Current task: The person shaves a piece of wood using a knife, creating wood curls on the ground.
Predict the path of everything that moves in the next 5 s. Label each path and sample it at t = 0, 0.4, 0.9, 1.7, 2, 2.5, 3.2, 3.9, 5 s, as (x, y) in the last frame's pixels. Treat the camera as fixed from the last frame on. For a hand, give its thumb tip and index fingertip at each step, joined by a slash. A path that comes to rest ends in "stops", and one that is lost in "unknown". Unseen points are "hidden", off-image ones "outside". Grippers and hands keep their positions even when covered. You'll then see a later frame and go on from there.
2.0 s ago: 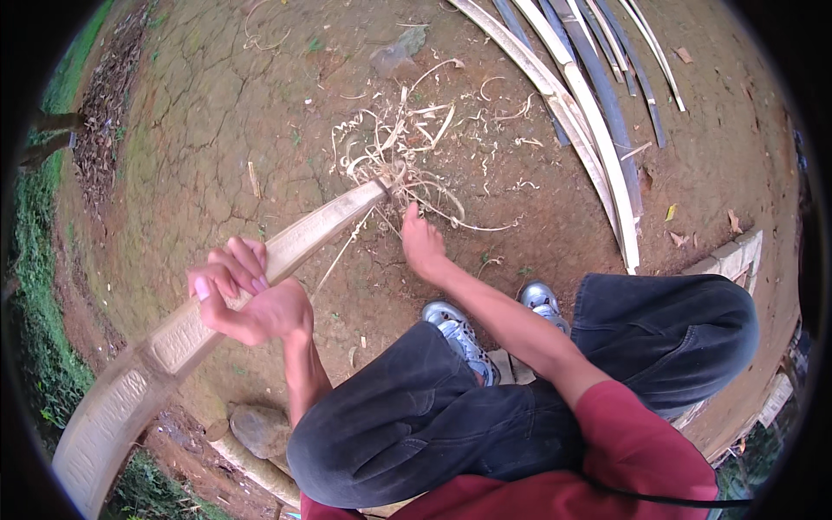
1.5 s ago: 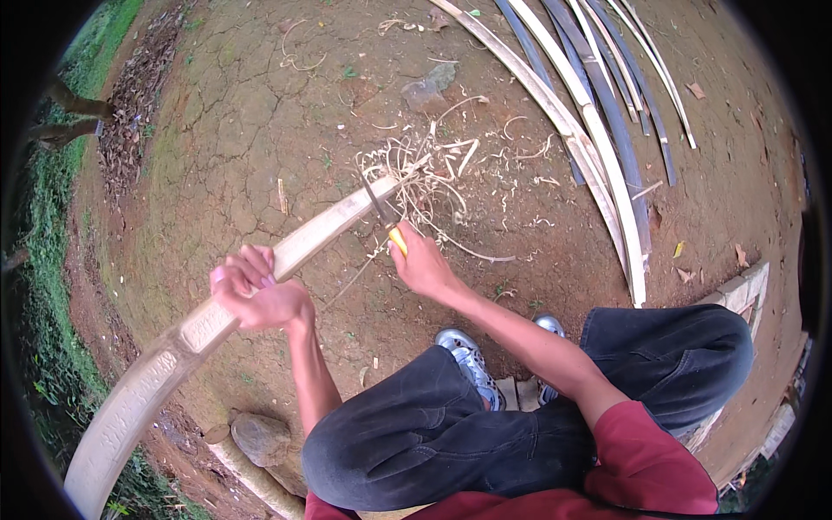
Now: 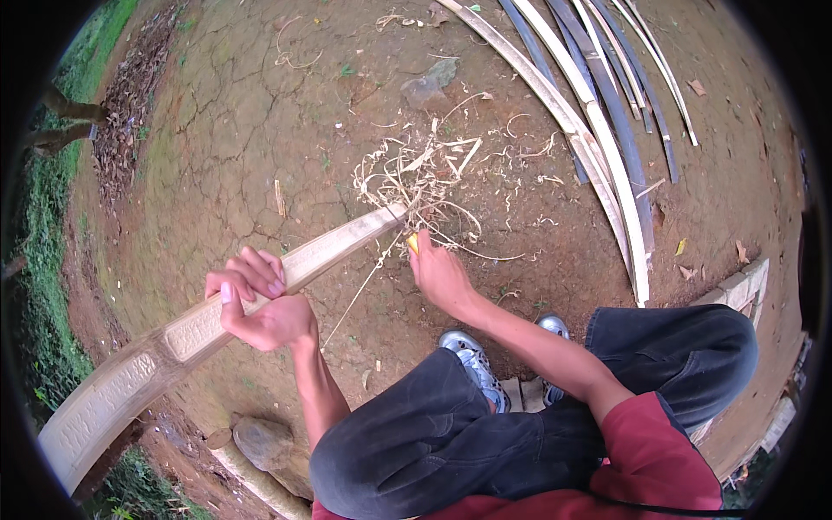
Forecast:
yellow-handled knife: (410, 233) (422, 229) (428, 235) (424, 230) (408, 233) (404, 231) (426, 224) (397, 217) (429, 258)
wide pale bamboo strip: (278, 279) (279, 272) (284, 274) (282, 281) (276, 282) (276, 289) (269, 314) (189, 334) (242, 195)
left hand: (222, 286)/(249, 292) (215, 278)/(244, 285) (221, 295)/(251, 292) (235, 287)/(262, 292) (222, 289)/(249, 295) (229, 291)/(254, 312) (259, 290)/(278, 317) (183, 310)/(216, 332) (216, 223)/(287, 214)
right hand: (425, 251)/(430, 247) (423, 249)/(432, 248) (428, 258)/(435, 258) (428, 255)/(434, 255) (425, 252)/(428, 252) (417, 252)/(425, 246) (433, 241)/(440, 236) (414, 249)/(421, 241) (405, 305)/(434, 265)

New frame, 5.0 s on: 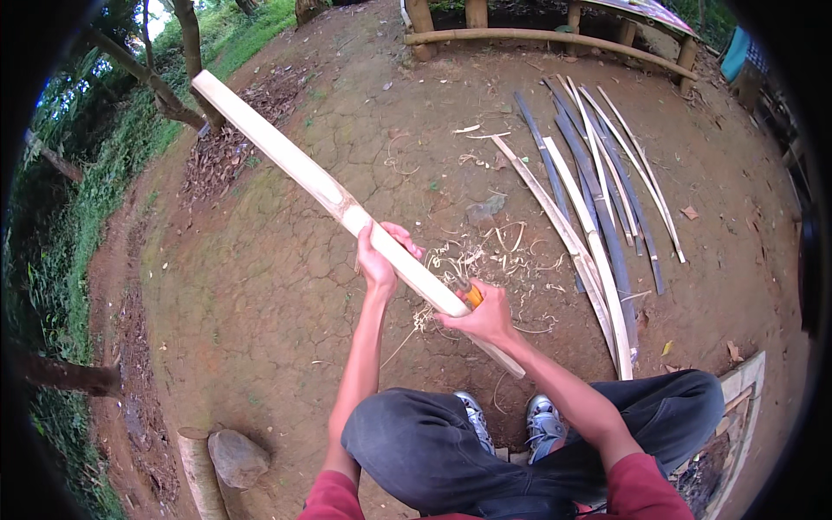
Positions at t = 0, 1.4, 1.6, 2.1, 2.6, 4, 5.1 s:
yellow-handled knife: (465, 291) (667, 333) (665, 325) (663, 288) (623, 284) (569, 307) (512, 269)
wide pale bamboo strip: (364, 227) (676, 301) (666, 288) (648, 267) stops
narrow tan bamboo strip: (571, 247) (571, 247) (571, 247) (571, 247) (571, 247) (556, 269) (456, 255)
left hand: (368, 221)/(404, 234) (396, 388)/(401, 385) (395, 393)/(400, 391) (395, 399)/(399, 397) (393, 403)/(398, 401) (397, 400)/(402, 396) (280, 158)/(311, 149)
right hand: (444, 317)/(467, 299) (664, 344)/(674, 348) (663, 334)/(674, 336) (661, 295)/(665, 301) (616, 299)/(618, 300) (569, 314)/(573, 309) (515, 309)/(512, 300)

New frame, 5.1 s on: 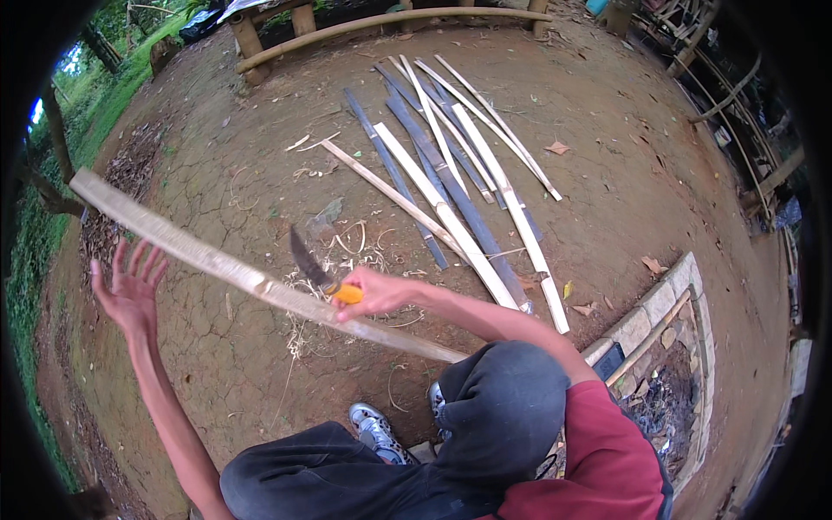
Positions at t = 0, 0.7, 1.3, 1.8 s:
yellow-handled knife: (328, 282) (326, 279) (425, 210) (205, 306)
narrow tan bamboo strip: (266, 289) (200, 293) (135, 288) (108, 312)
left hand: (95, 266)/(125, 239) (37, 307)/(46, 320) unknown
right hand: (341, 322)/(341, 312) (357, 275)/(349, 271) (430, 238)/(430, 242) (225, 325)/(241, 314)

